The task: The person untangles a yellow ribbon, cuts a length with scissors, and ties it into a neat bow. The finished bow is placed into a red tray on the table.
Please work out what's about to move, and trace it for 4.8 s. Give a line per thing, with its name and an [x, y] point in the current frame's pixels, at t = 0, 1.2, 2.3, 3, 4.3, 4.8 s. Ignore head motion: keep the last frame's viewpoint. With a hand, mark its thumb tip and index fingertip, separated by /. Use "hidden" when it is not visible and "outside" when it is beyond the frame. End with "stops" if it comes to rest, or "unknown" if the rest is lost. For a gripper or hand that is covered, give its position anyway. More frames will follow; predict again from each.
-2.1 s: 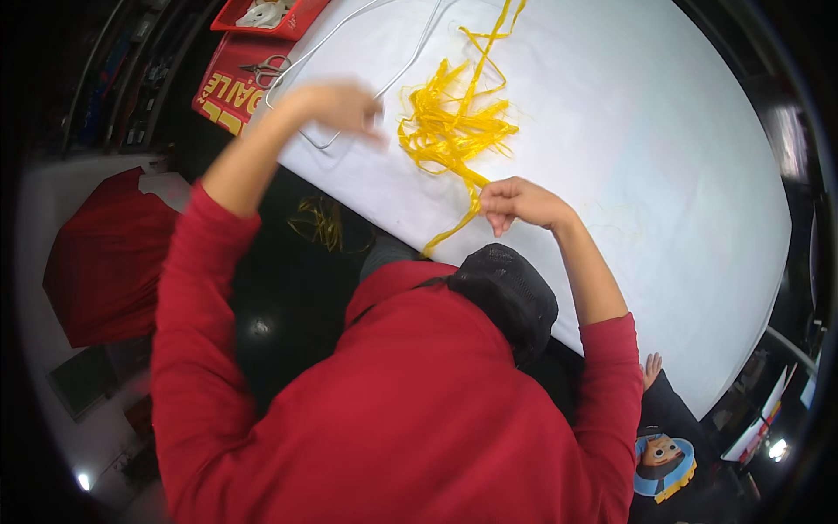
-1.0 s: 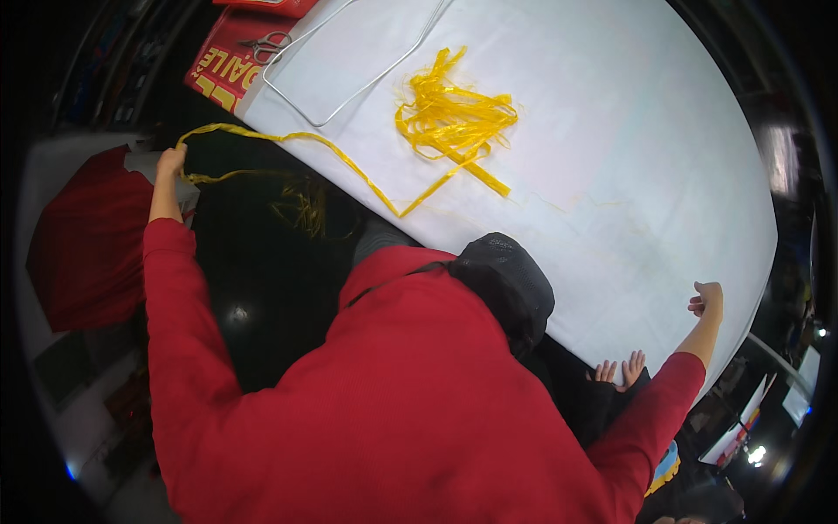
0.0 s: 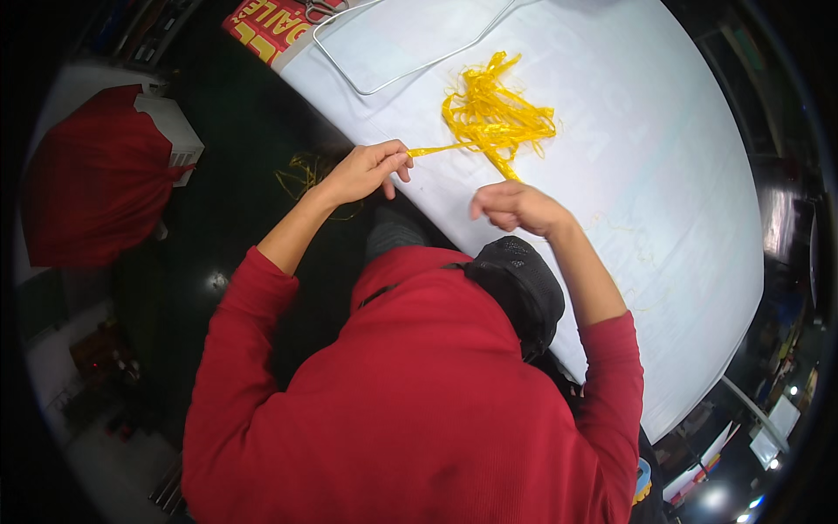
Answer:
long yellow ribbon: [495, 118] [481, 124] [639, 112] [695, 102] [639, 159] [723, 184]
left hand: [407, 160]/[409, 169] [299, 57]/[299, 84] [214, 41]/[201, 35] outside [148, 50]/[154, 54] outside
right hand: [481, 196]/[476, 215] [470, 89]/[469, 35] [738, 192]/[730, 202] [727, 174]/[724, 188] [756, 313]/[757, 309] [796, 223]/[791, 214]

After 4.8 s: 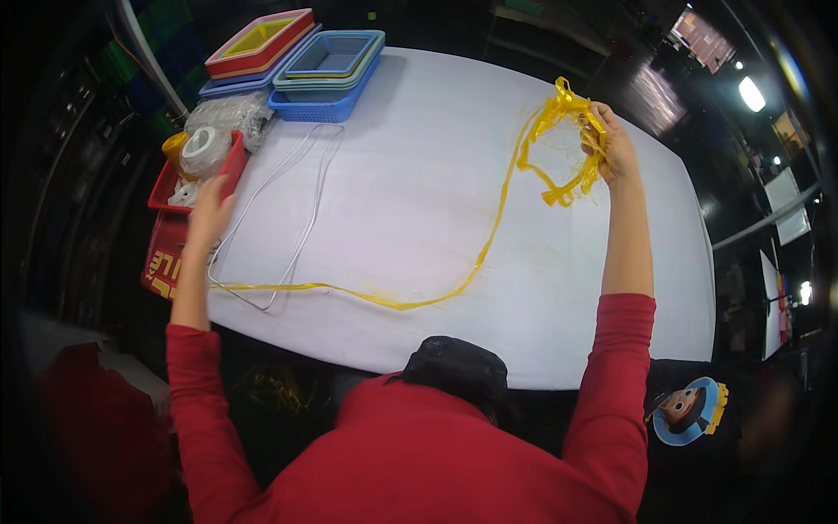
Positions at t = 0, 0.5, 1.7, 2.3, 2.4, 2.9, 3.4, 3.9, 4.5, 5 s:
long yellow ribbon: [517, 164] [515, 182] [461, 184] [437, 309] [418, 302] [361, 132] [437, 158] [455, 143] [443, 262] [489, 119]
left hand: [235, 193]/[225, 171] [511, 165]/[506, 169] [156, 157]/[156, 163] [96, 197]/[94, 200] [137, 135]/[141, 142] [130, 143]/[136, 142] [464, 179]/[449, 192] [175, 94]/[185, 98] [244, 144]/[231, 140] [408, 84]/[405, 104]
right hand: [594, 107]/[586, 108] [560, 138]/[554, 133] [689, 269]/[686, 263] [706, 187]/[705, 175] [641, 170]/[645, 166] [526, 176]/[533, 202] [463, 156]/[461, 177] [603, 214]/[598, 219] [601, 180]/[597, 190] [608, 187]/[597, 193]

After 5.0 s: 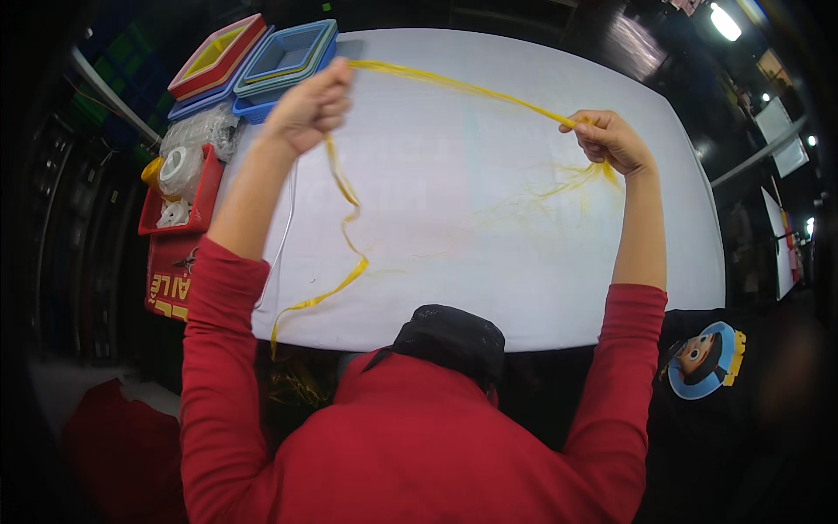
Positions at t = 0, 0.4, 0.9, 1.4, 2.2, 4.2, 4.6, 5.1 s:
long yellow ribbon: [426, 76] [214, 151] [350, 63] [260, 139] [226, 178] [288, 291] [251, 297] [241, 275]
metal scissors: [189, 261] [189, 261] [189, 261] [189, 261] [189, 261] [189, 261] [189, 261] [232, 229]
left hand: [338, 61]/[339, 80] [161, 135]/[167, 145] [329, 54]/[319, 88] [151, 144]/[159, 155] [246, 72]/[259, 92] [278, 299]/[285, 300] [244, 307]/[251, 309] [235, 277]/[243, 285]
right hand: [575, 125]/[566, 134] [623, 147]/[613, 157] [370, 104]/[352, 99] [556, 147]/[558, 166] [505, 155]/[499, 139] [217, 253]/[218, 249] [200, 261]/[194, 244] [247, 257]/[251, 230]

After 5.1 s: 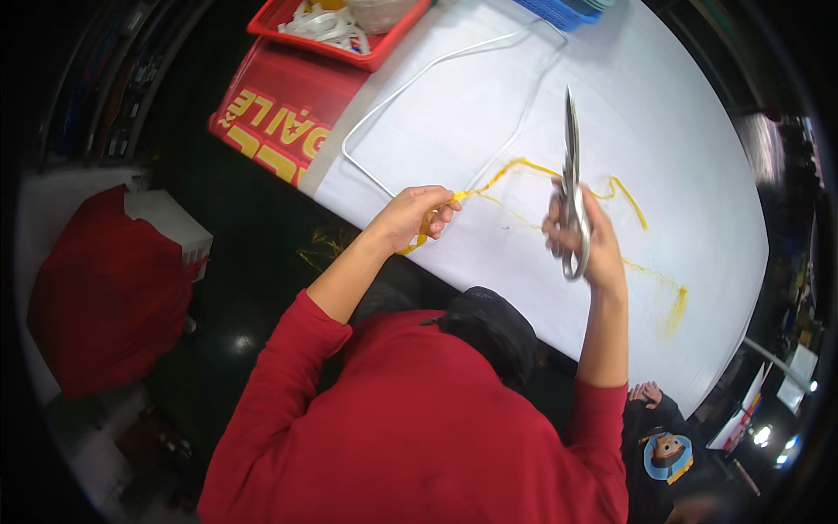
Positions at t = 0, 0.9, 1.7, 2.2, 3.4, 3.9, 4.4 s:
long yellow ribbon: [462, 196] [577, 242] [593, 238] [610, 242] [612, 249] [567, 246] [567, 274]
metal scissors: [572, 196] [602, 253] [631, 300] [601, 283] [609, 279] [629, 298] [621, 301]
left hand: [450, 192]/[456, 209] [571, 250]/[570, 248] [600, 203]/[613, 208] [619, 201]/[629, 201] [626, 209]/[629, 212] [609, 216]/[610, 213] [622, 259]/[627, 212]
right hand: [545, 227]/[550, 183] [583, 266]/[589, 239] [619, 312]/[618, 290] [592, 302]/[585, 282] [593, 294]/[595, 274] [619, 313]/[614, 296] [621, 320]/[604, 301]

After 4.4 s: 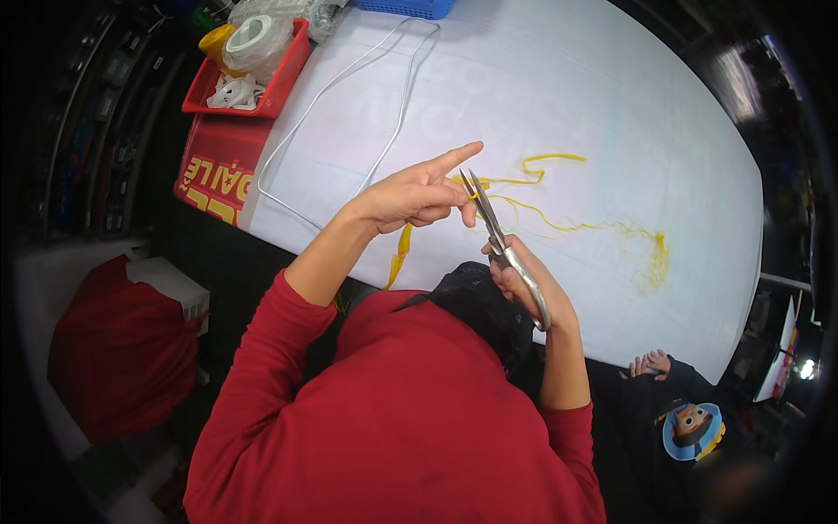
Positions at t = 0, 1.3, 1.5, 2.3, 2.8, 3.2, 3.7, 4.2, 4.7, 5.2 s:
long yellow ribbon: [409, 233] [405, 232] [404, 232] [397, 234] [400, 231] [437, 238] [426, 229] [413, 289] [352, 254] [203, 345]
metal scissors: [503, 249] [497, 237] [495, 237] [361, 187] [396, 177] [469, 183] [542, 236] [528, 295] stops
frayed yellow ribbon scrap: hidden hidden hidden [533, 187] [640, 252] [648, 265] stops
left hand: [461, 196]/[477, 151] [452, 189]/[482, 158] [449, 188]/[480, 159] [330, 158]/[349, 157] [366, 145]/[385, 148] [456, 153]/[472, 162] [461, 169]/[465, 142] [478, 225]/[492, 159] [227, 297]/[237, 292] [227, 356]/[203, 314]
right hand: [498, 269]/[489, 256] [507, 253]/[484, 251] [495, 255]/[486, 252] [461, 204]/[454, 170] [634, 260]/[644, 248] [469, 216]/[490, 163] [536, 253]/[551, 234] [490, 198]/[477, 191] [721, 156]/[711, 155] [190, 332]/[199, 321]

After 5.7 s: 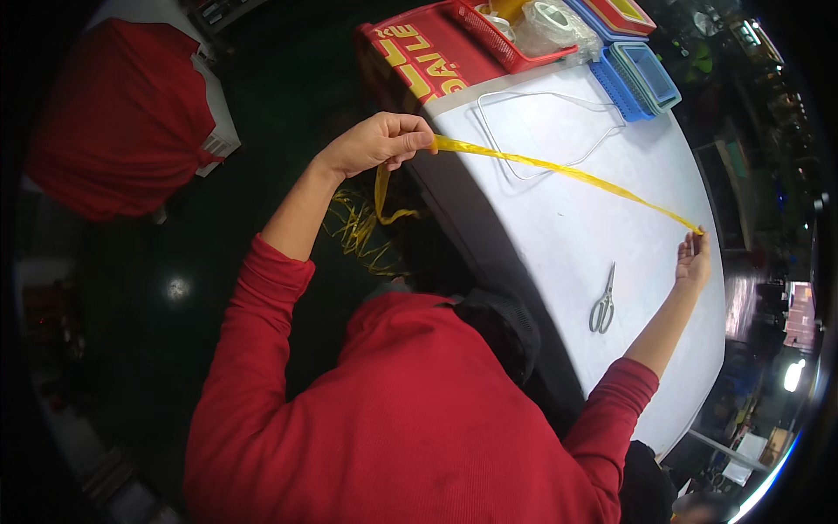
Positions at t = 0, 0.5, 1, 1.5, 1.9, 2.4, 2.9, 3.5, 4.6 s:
long yellow ribbon: [524, 160] [522, 195] [445, 167] [484, 198] [452, 209] [479, 192] [462, 210] [456, 192] [466, 198]
left hand: [433, 139]/[431, 149] [510, 186]/[518, 209] [442, 154]/[468, 157] [470, 203]/[493, 213] [462, 158]/[480, 161] [467, 174]/[480, 198] [412, 156]/[469, 216] [443, 168]/[461, 186] [398, 145]/[491, 195]
right hand: [710, 234]/[701, 226] [543, 213]/[543, 201] [447, 203]/[442, 188] [495, 171]/[503, 183] [466, 227]/[471, 241] [479, 213]/[483, 239] [497, 187]/[497, 223] [483, 196]/[486, 231] [486, 184]/[478, 219]

